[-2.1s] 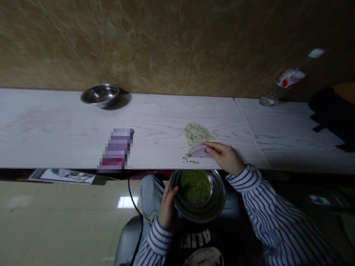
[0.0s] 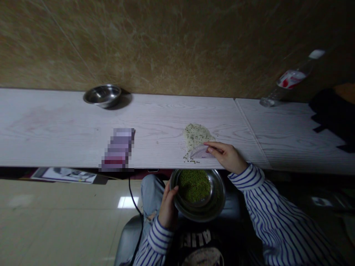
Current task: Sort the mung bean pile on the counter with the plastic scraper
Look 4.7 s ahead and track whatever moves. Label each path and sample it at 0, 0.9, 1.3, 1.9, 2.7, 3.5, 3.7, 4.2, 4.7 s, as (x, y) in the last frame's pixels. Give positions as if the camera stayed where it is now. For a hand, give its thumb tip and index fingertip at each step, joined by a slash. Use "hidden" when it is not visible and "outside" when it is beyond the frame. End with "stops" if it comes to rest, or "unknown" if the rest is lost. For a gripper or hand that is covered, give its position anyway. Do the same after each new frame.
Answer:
clear plastic protractor scraper: (201, 152) (194, 155) (195, 156) (195, 162) (195, 160) (200, 152) (205, 147) (205, 147) (208, 151)
steel bowl of mung beans: (198, 193) (197, 193) (196, 193) (195, 192) (192, 191) (191, 190) (191, 190) (192, 190) (194, 190)
right hand: (209, 149)/(202, 144) (201, 151)/(193, 147) (203, 152)/(195, 149) (205, 160)/(197, 155) (205, 161)/(198, 155) (207, 154)/(202, 146) (213, 149)/(208, 141) (214, 148)/(207, 143) (217, 152)/(211, 146)

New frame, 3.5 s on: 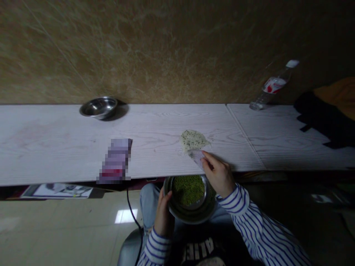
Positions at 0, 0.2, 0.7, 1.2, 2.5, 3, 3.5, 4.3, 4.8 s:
clear plastic protractor scraper: (197, 157) (201, 152) (201, 153) (204, 156) (203, 163) (204, 160) (204, 159) (202, 162) (202, 163)
right hand: (204, 159)/(198, 152) (209, 154)/(203, 147) (209, 153)/(203, 148) (212, 156)/(206, 151) (213, 164)/(208, 158) (213, 160)/(208, 155) (213, 159)/(208, 153) (213, 162)/(208, 156) (212, 163)/(207, 158)

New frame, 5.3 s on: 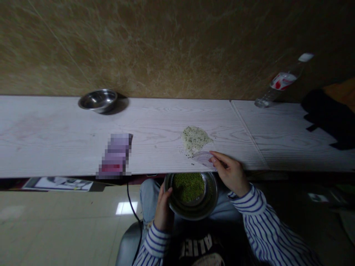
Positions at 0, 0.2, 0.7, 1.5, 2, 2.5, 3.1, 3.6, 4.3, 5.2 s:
clear plastic protractor scraper: (204, 158) (207, 156) (205, 159) (203, 157) (201, 158) (204, 155) (209, 152) (206, 154) stops
right hand: (214, 158)/(208, 153) (216, 157)/(211, 151) (214, 159)/(209, 153) (212, 157)/(207, 151) (211, 158)/(205, 152) (213, 156)/(208, 150) (218, 153)/(213, 146) (214, 153)/(209, 148) stops

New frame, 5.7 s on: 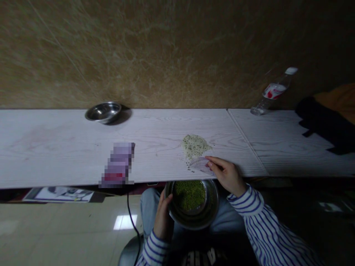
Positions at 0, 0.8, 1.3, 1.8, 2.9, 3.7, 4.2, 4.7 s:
clear plastic protractor scraper: (201, 165) (201, 165) (199, 165) (201, 163) (203, 160) (196, 160) (193, 162) (194, 168)
right hand: (210, 163)/(204, 158) (209, 163)/(205, 159) (208, 163)/(203, 159) (207, 161)/(203, 157) (209, 159)/(205, 154) (204, 158)/(197, 155) (202, 159)/(195, 157) (203, 166)/(198, 161)

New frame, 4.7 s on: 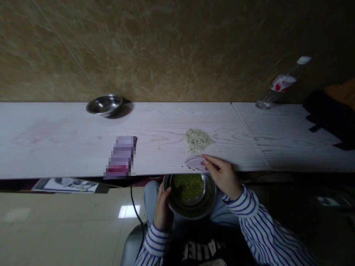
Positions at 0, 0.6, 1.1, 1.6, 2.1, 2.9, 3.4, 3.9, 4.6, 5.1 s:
clear plastic protractor scraper: (196, 162) (187, 170) (211, 164) (229, 158) (227, 141) (214, 142) (210, 144) (197, 122) (189, 121) (187, 131)
steel bowl of mung beans: (190, 194) (184, 196) (193, 203) (196, 198) (197, 196) (199, 193) (200, 194) (199, 194) stops
left hand: (170, 186)/(170, 175) (164, 189)/(165, 180) (171, 196)/(173, 183) (175, 191)/(177, 181) unknown
right hand: (206, 160)/(201, 155) (196, 165)/(189, 162) (220, 164)/(214, 157) (238, 162)/(234, 153) (233, 143)/(232, 137) (218, 144)/(216, 137) (213, 145)/(210, 138) (201, 122)/(196, 118) (192, 119)/(186, 116) (191, 128)/(185, 127)

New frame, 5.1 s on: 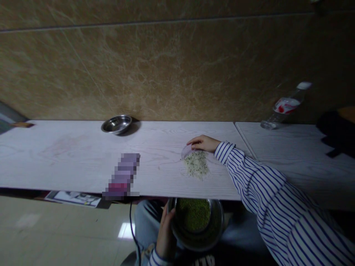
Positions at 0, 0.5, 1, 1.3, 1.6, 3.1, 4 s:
clear plastic protractor scraper: (187, 151) (191, 157) (195, 162) (197, 164) (199, 167) (224, 167) (222, 179)
steel bowl of mung beans: (195, 222) (198, 223) (201, 223) (201, 222) (203, 223) (203, 223) (207, 225)
left hand: (172, 207)/(174, 198) (175, 209)/(176, 198) (178, 210)/(180, 198) (178, 209)/(179, 198) (179, 211)/(180, 198) (180, 210)/(182, 199) (183, 211)/(184, 200)
right hand: (191, 148)/(186, 146) (196, 154)/(189, 152) (200, 158)/(193, 155) (203, 161)/(195, 158) (206, 164)/(198, 161) (229, 167)/(224, 160) (228, 180)/(223, 172)

